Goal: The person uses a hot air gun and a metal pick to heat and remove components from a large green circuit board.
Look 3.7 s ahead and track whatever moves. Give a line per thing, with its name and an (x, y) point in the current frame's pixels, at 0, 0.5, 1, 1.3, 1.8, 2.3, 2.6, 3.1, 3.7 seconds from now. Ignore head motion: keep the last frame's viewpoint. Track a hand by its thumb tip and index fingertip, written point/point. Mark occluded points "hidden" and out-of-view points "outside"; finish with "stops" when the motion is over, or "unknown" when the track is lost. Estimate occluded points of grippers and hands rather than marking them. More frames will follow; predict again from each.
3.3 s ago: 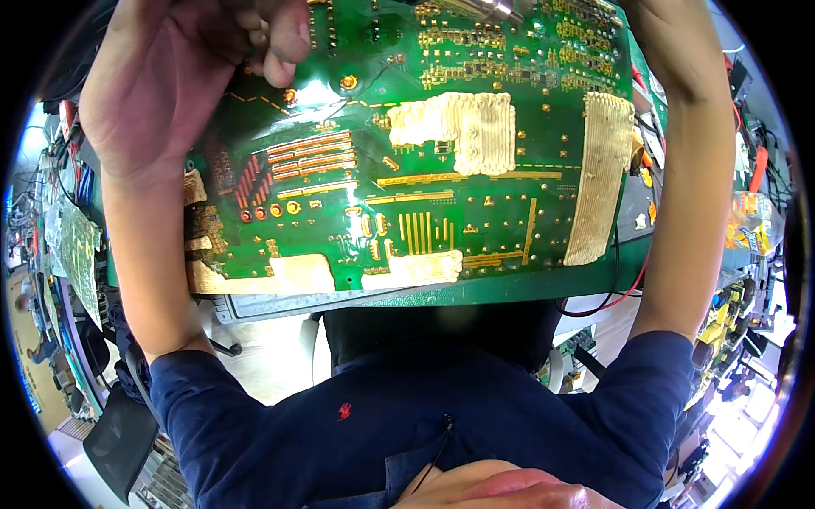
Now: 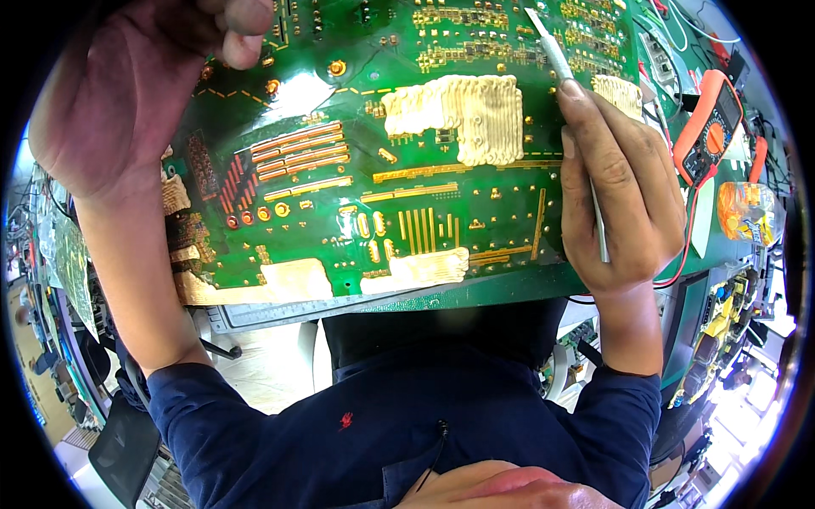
silver metal pick with flat blade: (576, 108) (713, 68) (597, 2) (552, 3) (541, 4) (540, 7) (586, 10) (673, 32) (634, 27)
right hand: (576, 125)/(572, 84) (728, 73)/(696, 33) outside outside outside outside outside (661, 10)/outside (673, 34)/(644, 13)

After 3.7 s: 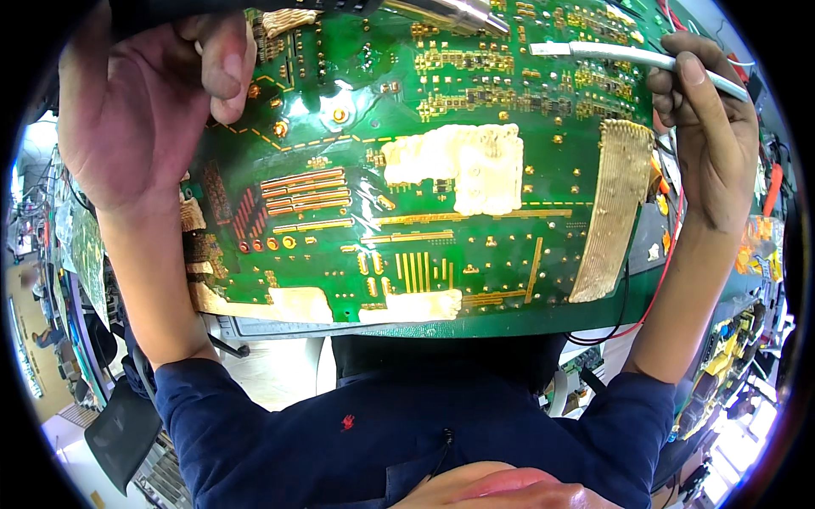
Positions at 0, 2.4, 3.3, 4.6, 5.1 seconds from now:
hot air gun with metal nozzle: (439, 9) hidden (482, 14) hidden hidden
silver metal pick with flat blade: (652, 59) (655, 35) (636, 72) (637, 69) (637, 76)
right hand: (691, 67)/(663, 43) (693, 73)/(691, 56) (667, 86)/(667, 65) (657, 85)/(658, 70) (669, 98)/(675, 79)

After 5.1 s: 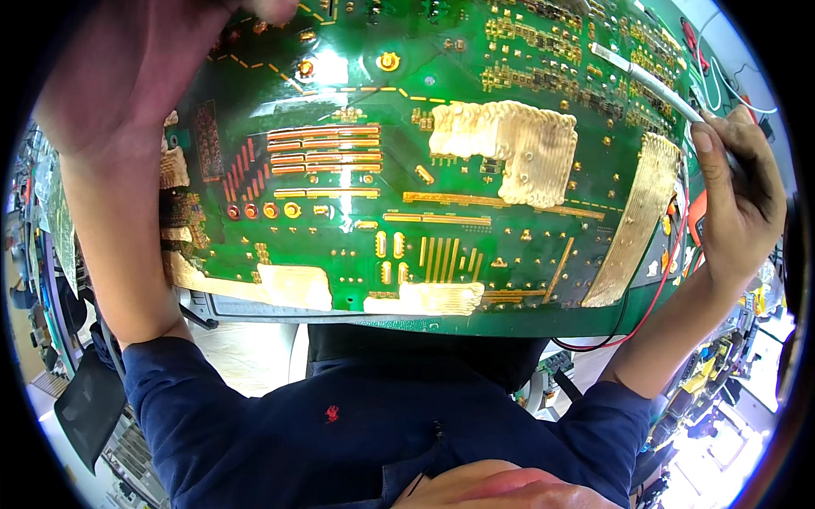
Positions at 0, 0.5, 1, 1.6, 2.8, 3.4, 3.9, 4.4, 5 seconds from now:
hot air gun with metal nozzle: hidden hidden outside outside (573, 5) (570, 4) hidden hidden hidden
silver metal pick with flat blade: (675, 102) (673, 103) (662, 117) (651, 131) (715, 108) (681, 64) (664, 32) (666, 36) (598, 26)
right hand: (701, 130)/(710, 114) (694, 134)/(707, 121) (688, 163)/(704, 127) (670, 166)/(695, 170) (757, 127)/(731, 89) (722, 76)/(704, 67) unknown

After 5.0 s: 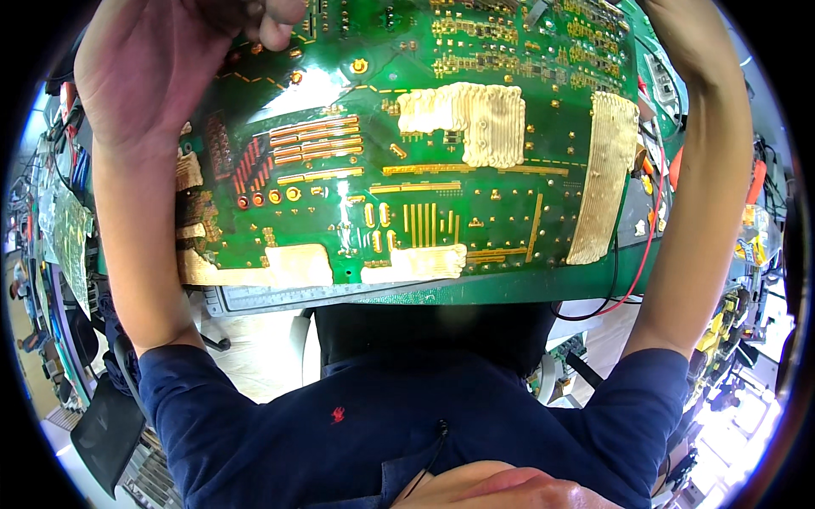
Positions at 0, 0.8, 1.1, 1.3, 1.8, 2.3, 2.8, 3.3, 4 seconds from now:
hot air gun with metal nozzle: hidden hidden hidden (491, 1) outside outside hidden hidden hidden
silver metal pick with flat blade: (539, 10) (535, 12) (537, 12) (527, 13) (655, 44) (585, 135) (578, 137) (581, 136) (574, 130)

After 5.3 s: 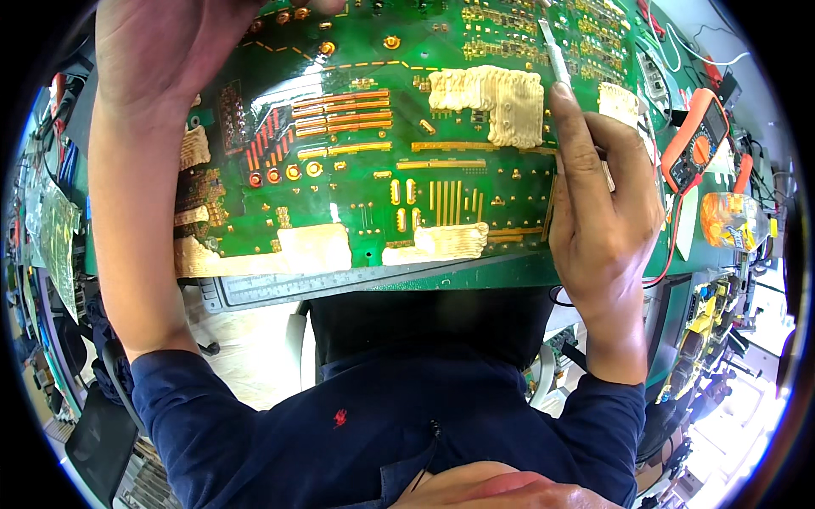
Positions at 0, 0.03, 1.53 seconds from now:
silver metal pick with flat blade: (562, 76) (561, 76) (653, 13)

